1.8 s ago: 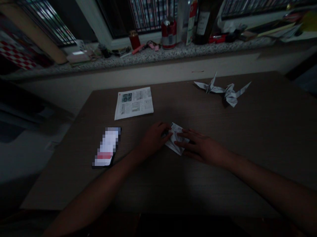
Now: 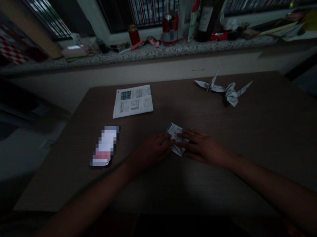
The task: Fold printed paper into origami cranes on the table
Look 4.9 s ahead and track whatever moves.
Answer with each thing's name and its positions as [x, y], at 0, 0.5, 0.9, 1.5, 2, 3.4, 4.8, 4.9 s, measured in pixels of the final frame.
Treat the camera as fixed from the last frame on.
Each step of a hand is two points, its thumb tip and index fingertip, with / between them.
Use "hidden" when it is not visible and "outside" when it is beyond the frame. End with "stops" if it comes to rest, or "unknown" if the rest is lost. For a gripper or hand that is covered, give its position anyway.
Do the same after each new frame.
left hand: [169, 149]/[175, 141] [176, 153]/[181, 141] [176, 154]/[182, 141] [176, 156]/[181, 141] [176, 156]/[182, 141] [178, 170]/[185, 152] [179, 173]/[185, 149] [178, 172]/[186, 152]
right hand: [186, 155]/[176, 144] [185, 142]/[178, 134] [186, 141]/[178, 133] [186, 142]/[178, 133] [184, 141]/[176, 132] stops

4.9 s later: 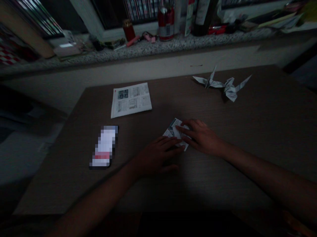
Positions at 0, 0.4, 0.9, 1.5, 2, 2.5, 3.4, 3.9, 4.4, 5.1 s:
left hand: [179, 169]/[186, 149] [176, 164]/[183, 145] [170, 152]/[178, 138] [166, 139]/[170, 128] [172, 152]/[177, 136] [173, 153]/[176, 136] [173, 152]/[178, 139] [174, 155]/[178, 139] [176, 159]/[181, 140] [176, 160]/[183, 143]
right hand: [184, 138]/[176, 128] [184, 147]/[177, 128] [184, 148]/[177, 128] [185, 148]/[177, 128] [184, 148]/[178, 128] [181, 153]/[174, 131] [184, 143]/[177, 130] [184, 146]/[177, 133] [184, 145]/[176, 133] [183, 143]/[176, 132]

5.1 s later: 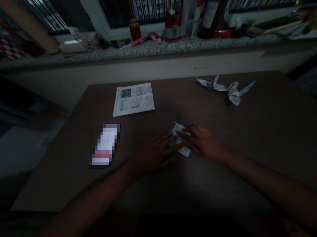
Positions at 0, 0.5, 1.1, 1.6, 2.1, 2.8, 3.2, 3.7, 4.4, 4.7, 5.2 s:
partly folded printed paper: [181, 139] [180, 139] [180, 139] [180, 139] [180, 139] [181, 139] [177, 136] [174, 135] [173, 132] [176, 129] [177, 133]
left hand: [177, 161]/[185, 145] [177, 169]/[185, 152] [178, 173]/[187, 157] [178, 173]/[186, 155] [178, 173]/[184, 148] [177, 167]/[182, 146] [175, 157]/[178, 140] [174, 152]/[174, 139] [168, 144]/[172, 138] [164, 135]/[167, 133] [165, 134]/[163, 123]
right hand: [184, 144]/[178, 133] [184, 145]/[177, 133] [185, 146]/[177, 133] [185, 147]/[177, 133] [185, 148]/[177, 133] [186, 147]/[178, 132] [187, 146]/[179, 137] [187, 145]/[182, 139] [187, 143]/[183, 135] [189, 136]/[186, 127] [190, 130]/[186, 125]

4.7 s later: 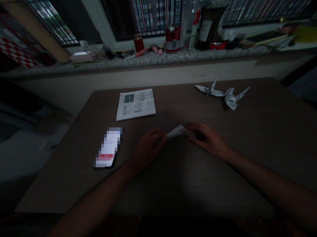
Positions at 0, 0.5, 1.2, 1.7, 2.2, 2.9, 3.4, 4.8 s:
partly folded printed paper: [177, 132] [178, 136] [176, 138] [174, 137] [177, 139] stops
left hand: [166, 138]/[168, 136] [166, 137]/[164, 127] [174, 153]/[177, 139] [174, 155]/[177, 141] [178, 161]/[182, 148] [177, 164]/[182, 154] [177, 163]/[181, 156] [177, 159]/[181, 142]
right hand: [189, 138]/[186, 130] [190, 134]/[187, 129] [191, 141]/[184, 134] [191, 141]/[184, 138] [188, 135]/[186, 134] [182, 132]/[184, 134] [181, 132]/[183, 133] [187, 145]/[179, 140]

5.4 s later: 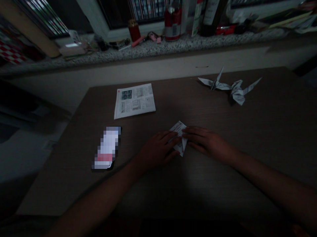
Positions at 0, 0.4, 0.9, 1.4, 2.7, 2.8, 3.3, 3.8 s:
left hand: [178, 153]/[182, 138] [179, 153]/[182, 137] [177, 154]/[183, 141] [177, 159]/[185, 147] [176, 162]/[186, 152] [176, 162]/[186, 152] [176, 157]/[185, 149] [175, 155]/[185, 150]
right hand: [190, 143]/[181, 138] [190, 143]/[180, 137] [190, 143]/[182, 139] [191, 144]/[181, 138] [190, 142]/[180, 136] [189, 142]/[180, 136] [190, 144]/[181, 136] [192, 161]/[182, 157]

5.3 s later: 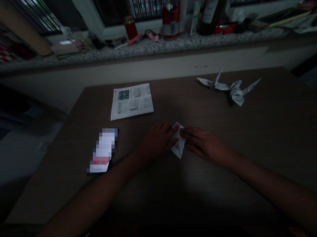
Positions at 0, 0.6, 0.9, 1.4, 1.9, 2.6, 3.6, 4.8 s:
left hand: [178, 140]/[179, 127] [175, 145]/[178, 133] [174, 148]/[178, 136] [175, 148]/[178, 137] [176, 151]/[180, 140] [172, 149]/[180, 141] [182, 150]/[181, 141] [182, 151]/[182, 137]

